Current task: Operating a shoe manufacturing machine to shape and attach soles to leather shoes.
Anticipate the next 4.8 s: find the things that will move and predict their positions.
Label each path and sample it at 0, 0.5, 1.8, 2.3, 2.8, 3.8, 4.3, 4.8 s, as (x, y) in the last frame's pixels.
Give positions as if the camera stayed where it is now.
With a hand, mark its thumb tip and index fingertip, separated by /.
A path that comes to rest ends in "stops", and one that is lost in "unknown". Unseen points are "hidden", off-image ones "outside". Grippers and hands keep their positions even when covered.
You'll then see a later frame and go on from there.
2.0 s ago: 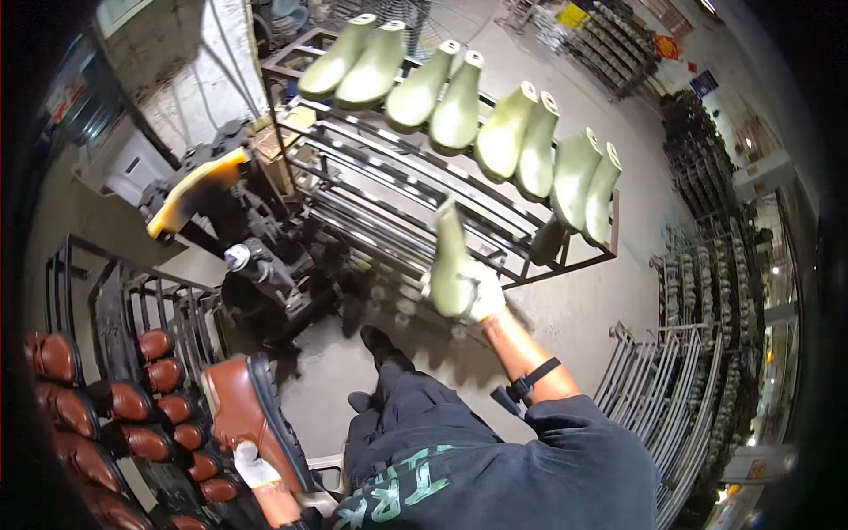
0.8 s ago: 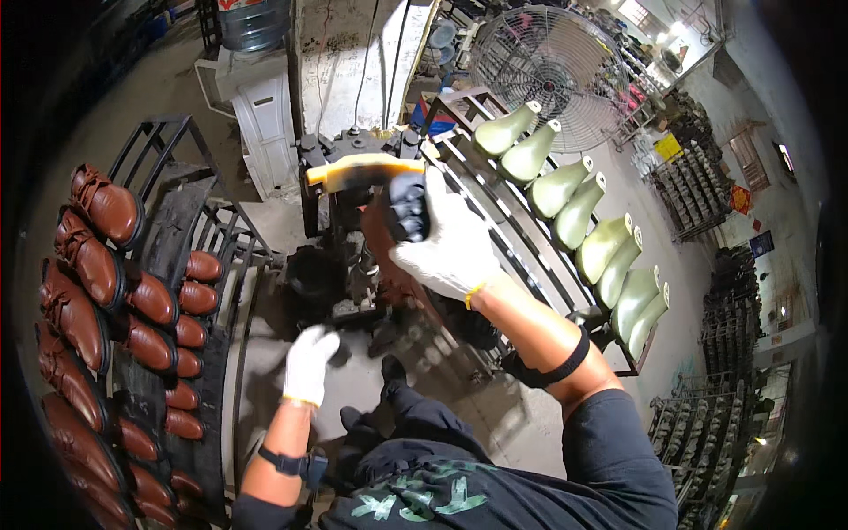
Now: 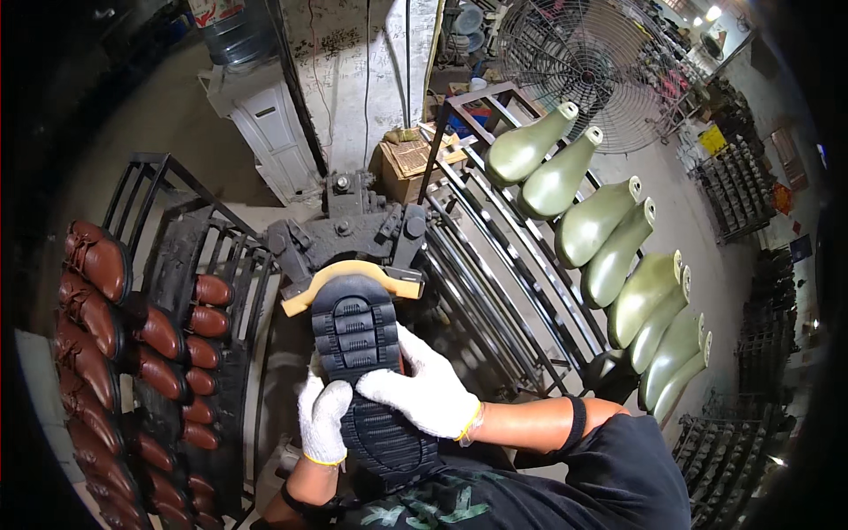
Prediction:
brown leather shoe: (371, 378) (370, 374) (159, 412) stops
brown leather shoe: (164, 490) (164, 490) (164, 490) (160, 501) (370, 454) (404, 340) (358, 364) (394, 368)
green plastic shoe last: hidden hidden (432, 307) (443, 335) (529, 392) (586, 342) stops
left hand: (344, 385)/(337, 343) (349, 382)/(357, 371) (152, 401)/(149, 411) (159, 464)/(166, 456) (338, 345)/(340, 326) (390, 411)/(396, 393) (308, 392)/(308, 372) (292, 350)/(300, 328)
right hand: (367, 384)/(362, 330) (378, 385)/(380, 346) (431, 383)/(431, 371) (371, 291)/(386, 239) (508, 387)/(494, 375) (406, 349)/(473, 268) (342, 370)/(364, 289) (371, 379)/(416, 278)

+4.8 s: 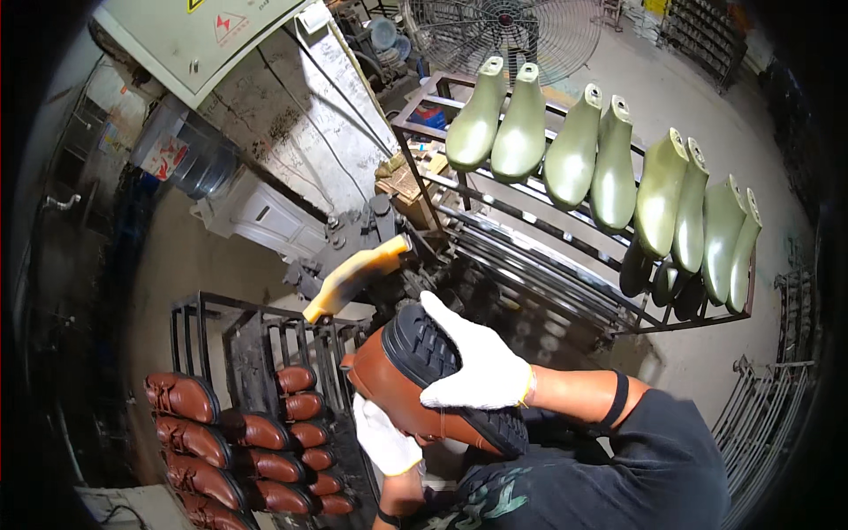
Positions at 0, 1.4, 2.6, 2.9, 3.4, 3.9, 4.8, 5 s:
brown leather shoe: (431, 382) (420, 344) (428, 354) (437, 342) (436, 344) (447, 332) (449, 332) (456, 336)
left hand: (366, 398)/(368, 377) (394, 376)/(410, 356) (422, 371)/(428, 355) (431, 381)/(436, 373) (431, 388)/(433, 387) (411, 360)/(405, 342) (415, 358)/(412, 344) (416, 360)/(412, 345)
right hand: (434, 395)/(435, 293) (421, 371)/(410, 271) (418, 375)/(428, 273) (445, 375)/(438, 264) (438, 375)/(430, 262) (448, 355)/(447, 243) (450, 347)/(442, 239) (452, 349)/(445, 246)

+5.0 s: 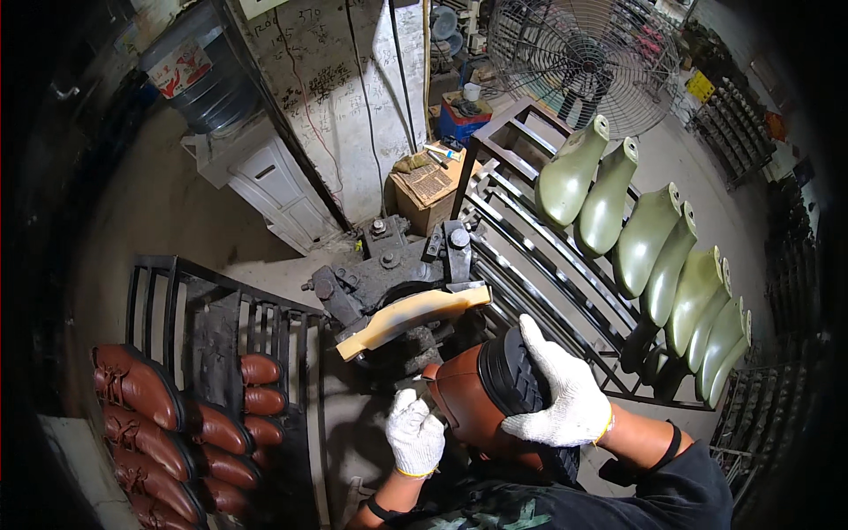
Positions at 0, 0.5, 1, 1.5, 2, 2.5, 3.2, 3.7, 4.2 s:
brown leather shoe: (501, 400) (470, 421) (461, 423) (457, 451) (460, 451) (466, 446) outside outside outside
green plastic shoe last: hidden hidden hidden hidden hidden hidden (510, 363) (485, 415) (504, 411)
left hand: (437, 406)/(436, 390) (439, 407)/(432, 379) (406, 402)/(399, 379) (437, 443)/(414, 409) (442, 460)/(437, 430) (478, 466)/(469, 462) outside outside outside
right hand: (512, 423)/(530, 316) (479, 454)/(480, 358) (453, 436)/(470, 349) (465, 448)/(452, 415) (472, 458)/(474, 405) (484, 465)/(477, 437) (442, 483)/(437, 457) (502, 377)/(491, 327) (529, 384)/(514, 366)

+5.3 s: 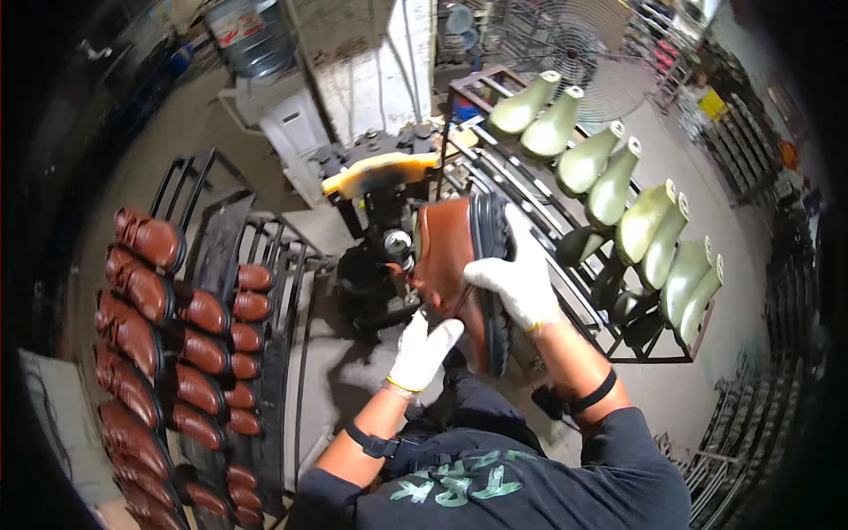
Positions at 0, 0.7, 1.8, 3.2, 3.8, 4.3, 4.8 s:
brown leather shoe: (461, 278) (418, 260) (406, 297) (206, 483) (198, 464) stops
brown leather shoe: (206, 510) (206, 510) (206, 510) (206, 510) (228, 517) (331, 453) (413, 357)
green plastic shoe last: hidden hidden hidden (464, 209) (481, 213) (502, 304) (553, 235)
left hand: (450, 333)/(435, 310) (393, 301)/(387, 293) (386, 305)/(386, 288) (182, 472)/(184, 475) (217, 504)/(221, 507) (337, 441)/(331, 424) (400, 393)/(392, 357)
right hand: (470, 269)/(497, 214) (419, 252)/(442, 196) (398, 297)/(406, 272) (440, 374)/(449, 371) (465, 215)/(457, 159) (508, 312)/(497, 299) (544, 226)/(537, 227)

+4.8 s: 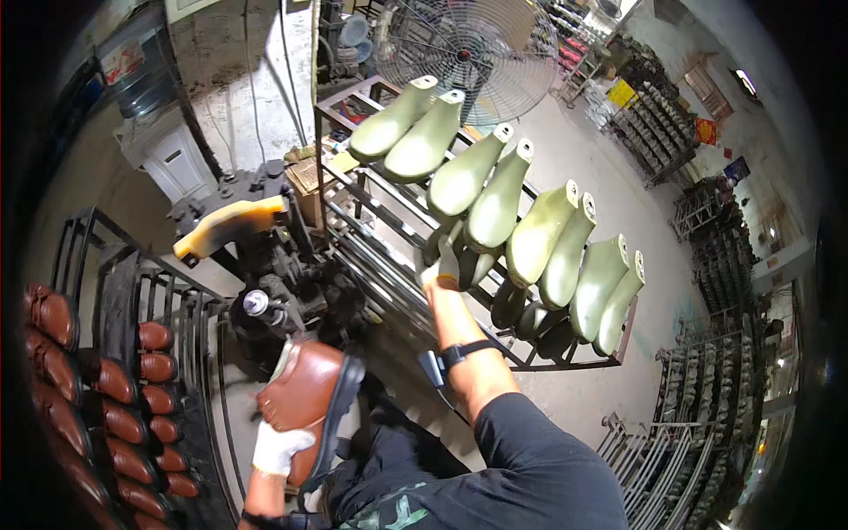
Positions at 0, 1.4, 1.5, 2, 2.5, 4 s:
brown leather shoe: (309, 404) (224, 348) (252, 335) (286, 342) (308, 468) hidden
green plastic shoe last: hidden hidden hidden hidden (258, 359) (380, 246)
left hand: (306, 441)/(291, 405) (252, 343)/(228, 301) (263, 327)/(232, 286) (304, 354)/(262, 326) (318, 502)/(292, 453) (347, 359)/(331, 335)
right hand: (432, 238)/(425, 240) (266, 338)/(261, 322) (284, 319)/(280, 316) (320, 329)/(302, 329) (350, 478)/(345, 471) (339, 254)/(353, 246)

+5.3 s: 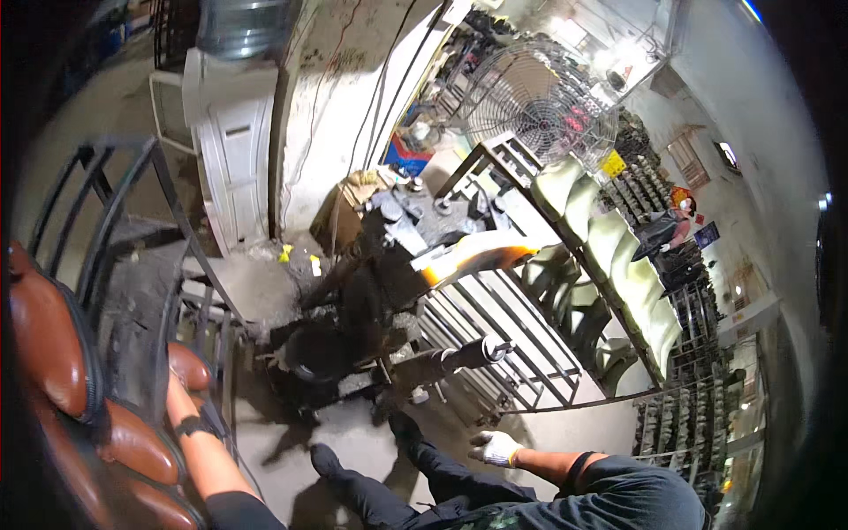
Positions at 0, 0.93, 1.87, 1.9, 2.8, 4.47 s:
brown leather shoe: (188, 367) (557, 403) (559, 397) (561, 395) (560, 359) (328, 463)
left hand: (160, 367)/(169, 366) (503, 461)/(479, 439) (487, 400)/(472, 370) (492, 404)/(473, 369) (541, 370)/(527, 377) (320, 457)/(298, 456)
right hand: (470, 452)/(472, 443) (579, 371)/(580, 313) (539, 394)/(508, 360) (539, 395)/(509, 361) (578, 371)/(560, 373) (424, 435)/(408, 416)

